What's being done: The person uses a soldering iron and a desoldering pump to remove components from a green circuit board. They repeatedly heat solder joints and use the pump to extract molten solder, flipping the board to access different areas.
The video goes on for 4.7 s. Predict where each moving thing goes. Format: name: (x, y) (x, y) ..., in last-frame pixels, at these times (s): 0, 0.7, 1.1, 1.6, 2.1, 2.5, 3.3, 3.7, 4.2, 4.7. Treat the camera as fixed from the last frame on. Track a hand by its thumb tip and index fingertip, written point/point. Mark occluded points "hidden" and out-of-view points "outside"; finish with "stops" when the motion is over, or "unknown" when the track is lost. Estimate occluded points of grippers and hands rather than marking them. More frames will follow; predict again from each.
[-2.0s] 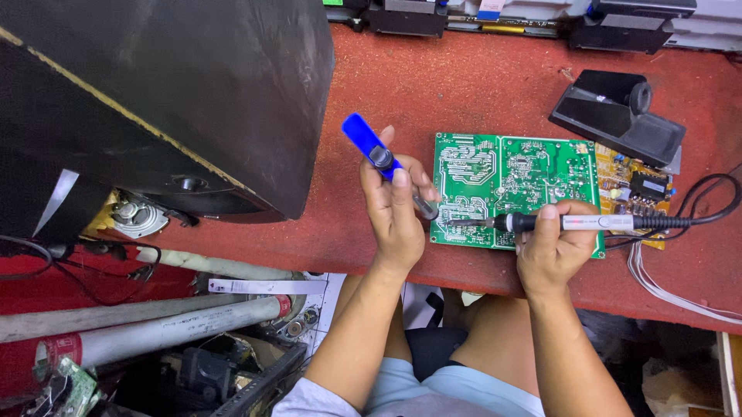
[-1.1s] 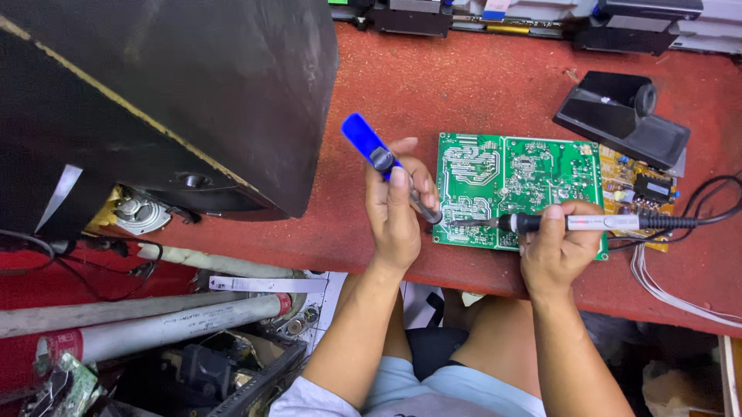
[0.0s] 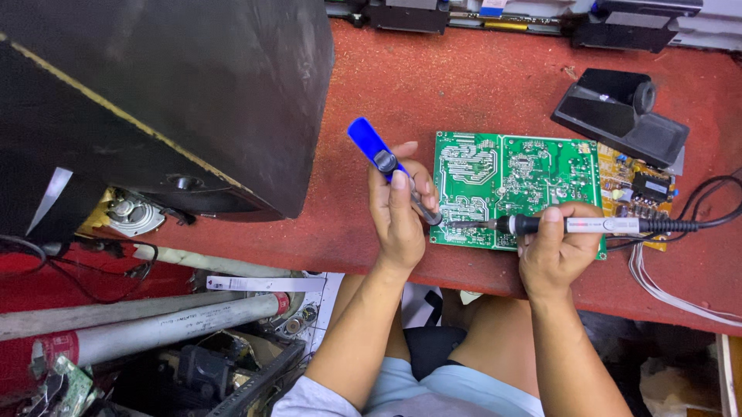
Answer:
blue and silver desoldering pump: (394, 171) (425, 198) (433, 193) (386, 186) (394, 186) (395, 187) (393, 187) (395, 187) (406, 189) (460, 199)
soldering iron: (565, 225) (615, 224) (605, 222) (568, 220) (567, 219) (565, 221) (564, 224) (565, 213) (574, 216) (631, 223)
left hand: (399, 175)/(412, 148) (444, 207)/(441, 175) (449, 202)/(449, 173) (399, 191)/(400, 167) (406, 194)/(409, 167) (405, 194)/(409, 165) (404, 194)/(408, 165) (406, 194)/(410, 164) (418, 194)/(423, 165) (472, 211)/(460, 180)
right hand: (561, 209)/(563, 212) (628, 216)/(624, 223) (610, 214)/(608, 225) (553, 213)/(560, 219) (554, 212)/(560, 218) (551, 213)/(556, 217) (553, 215)/(555, 217) (554, 203)/(554, 206) (566, 203)/(566, 206) (637, 208)/(629, 219)

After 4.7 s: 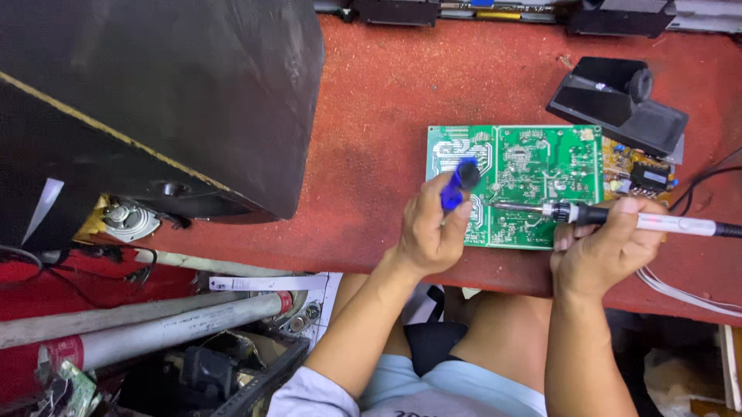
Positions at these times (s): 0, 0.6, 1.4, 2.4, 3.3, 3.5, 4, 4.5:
blue and silver desoldering pump: (452, 196) (368, 201) (410, 221) (415, 222) (423, 234) (425, 234) (400, 233) (399, 240)
soldering iron: (623, 219) (615, 217) (714, 104) (672, 94) stops
green circuit board: (515, 186) (515, 186) (515, 186) (520, 184) (518, 187) (521, 191) (540, 169) (508, 200)
black soldering iron stand: (617, 104) (617, 104) (604, 102) (565, 102) stops
left hand: (464, 208)/(452, 176) (394, 196)/(391, 184) (431, 229)/(429, 210) (439, 224)/(437, 217) (450, 231)/(448, 230) (441, 228)/(440, 227) (433, 224)/(426, 217) (426, 217)/(428, 210)
right hand: (633, 201)/(625, 213) (611, 198)/(609, 209) (739, 89)/(699, 100) (469, 235)/(478, 230) (467, 236)/(475, 239) (468, 238)/(476, 241) (533, 224)/(543, 235) (449, 246)/(461, 224)

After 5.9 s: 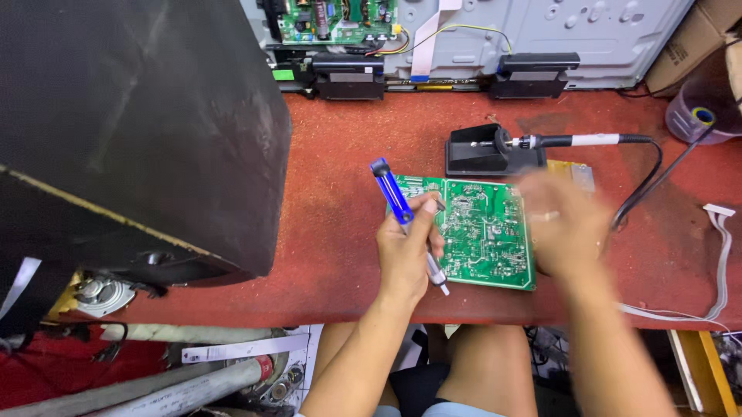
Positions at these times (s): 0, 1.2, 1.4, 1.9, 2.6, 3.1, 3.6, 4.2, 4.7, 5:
blue and silver desoldering pump: (408, 222) (390, 215) (377, 213) (366, 151) (433, 194) (505, 225) (425, 211) (342, 229) (344, 229) (349, 229)
soldering iron: (569, 140) (569, 140) (569, 140) (569, 140) (569, 140) (569, 140) (569, 140) (599, 135) (595, 267) (601, 238)
clear plastic tub with components: (701, 114) (545, 90) (431, 125) (400, 132) stops
left hand: (432, 204)/(433, 197) (411, 191)/(409, 183) (398, 182)/(391, 173) (394, 135)/(386, 130) (444, 204)/(414, 169) (400, 273)/(392, 262) (444, 225)/(433, 214) (342, 230)/(351, 220) (332, 228)/(356, 219) (338, 228)/(359, 220)
right hand: (519, 206)/(521, 187) (587, 143)/(566, 125) (457, 176)/(444, 170) (413, 185)/(405, 174) (438, 234)/(433, 220) (465, 241)/(464, 233) (467, 226)/(471, 195) (583, 125)/(589, 137) (592, 257)/(583, 258) (602, 230)/(592, 231)

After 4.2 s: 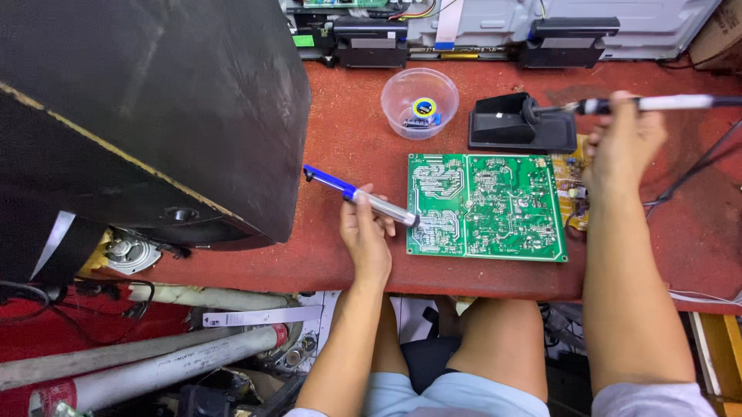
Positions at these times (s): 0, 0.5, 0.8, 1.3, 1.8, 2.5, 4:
blue and silver desoldering pump: (361, 197) (363, 197) (367, 197) (368, 193) (419, 253) (441, 201) (404, 208)
soldering iron: (635, 104) (618, 241) (628, 212) (626, 217) (627, 215) (732, 229) (636, 230)
green circuit board: (483, 206) (483, 206) (484, 201) (480, 203) (480, 205) (528, 183) (514, 185)
left hand: (360, 198)/(369, 189) (350, 196)/(375, 187) (356, 195)/(377, 189) (366, 190)/(376, 189) (421, 273)/(406, 267) (468, 203)/(428, 214) (446, 212)/(439, 211)
right hand: (618, 93)/(624, 106) (617, 231)/(606, 232) (630, 204)/(619, 205) (625, 205)/(608, 210) (628, 203)/(606, 204) (732, 220)/(715, 191) (641, 219)/(605, 204)

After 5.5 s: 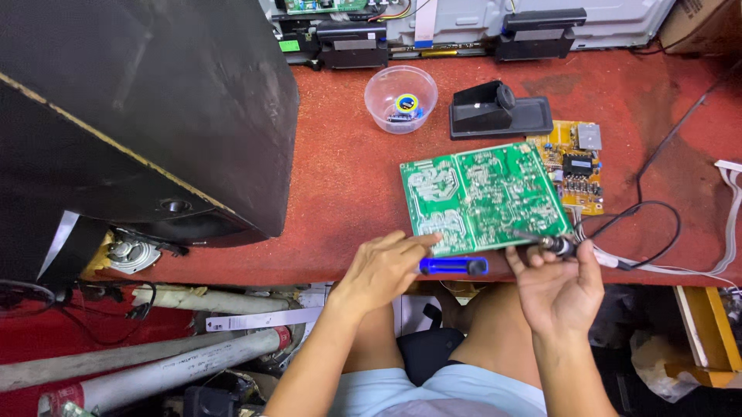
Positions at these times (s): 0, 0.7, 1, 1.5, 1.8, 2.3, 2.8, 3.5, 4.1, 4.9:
blue and silver desoldering pump: (427, 266) (345, 183) (354, 184) (362, 178) stops
soldering iron: (574, 250) (565, 200) (533, 186) (535, 196) stops
green circuit board: (483, 199) (480, 184) stops
left hand: (409, 267)/(414, 263) (322, 177)/(353, 163) (348, 176)/(354, 171) (366, 173)/(366, 168) (371, 173)/(368, 166) (366, 171)/(357, 160) (366, 173)/(355, 159) (363, 172)/(359, 165) (365, 173)/(355, 160) (364, 174)/(355, 160)
right hand: (587, 242)/(562, 253) (535, 196)/(536, 190) (504, 186)/(502, 188) (504, 192)/(504, 194) stops

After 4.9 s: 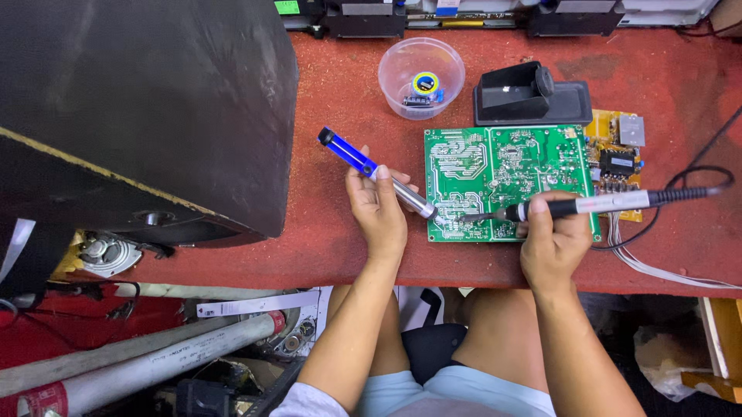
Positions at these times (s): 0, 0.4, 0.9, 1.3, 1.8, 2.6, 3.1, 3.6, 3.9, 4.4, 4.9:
blue and silver desoldering pump: (380, 176) (380, 175) (379, 176) (379, 176) (379, 175) (379, 176) (371, 181) (352, 192) (367, 203) (416, 199) (412, 195)
soldering iron: (573, 206) (578, 242) stops
left hand: (380, 171)/(367, 153) (381, 170)/(368, 155) (381, 172)/(368, 156) (382, 172)/(366, 153) (381, 173)/(367, 156) (380, 173)/(365, 154) (371, 180)/(369, 164) (284, 196)/(371, 201) (307, 205)/(391, 219) (415, 204)/(431, 212) (405, 204)/(408, 175)
right hand: (538, 200)/(536, 201) (542, 231)/(546, 225) stops

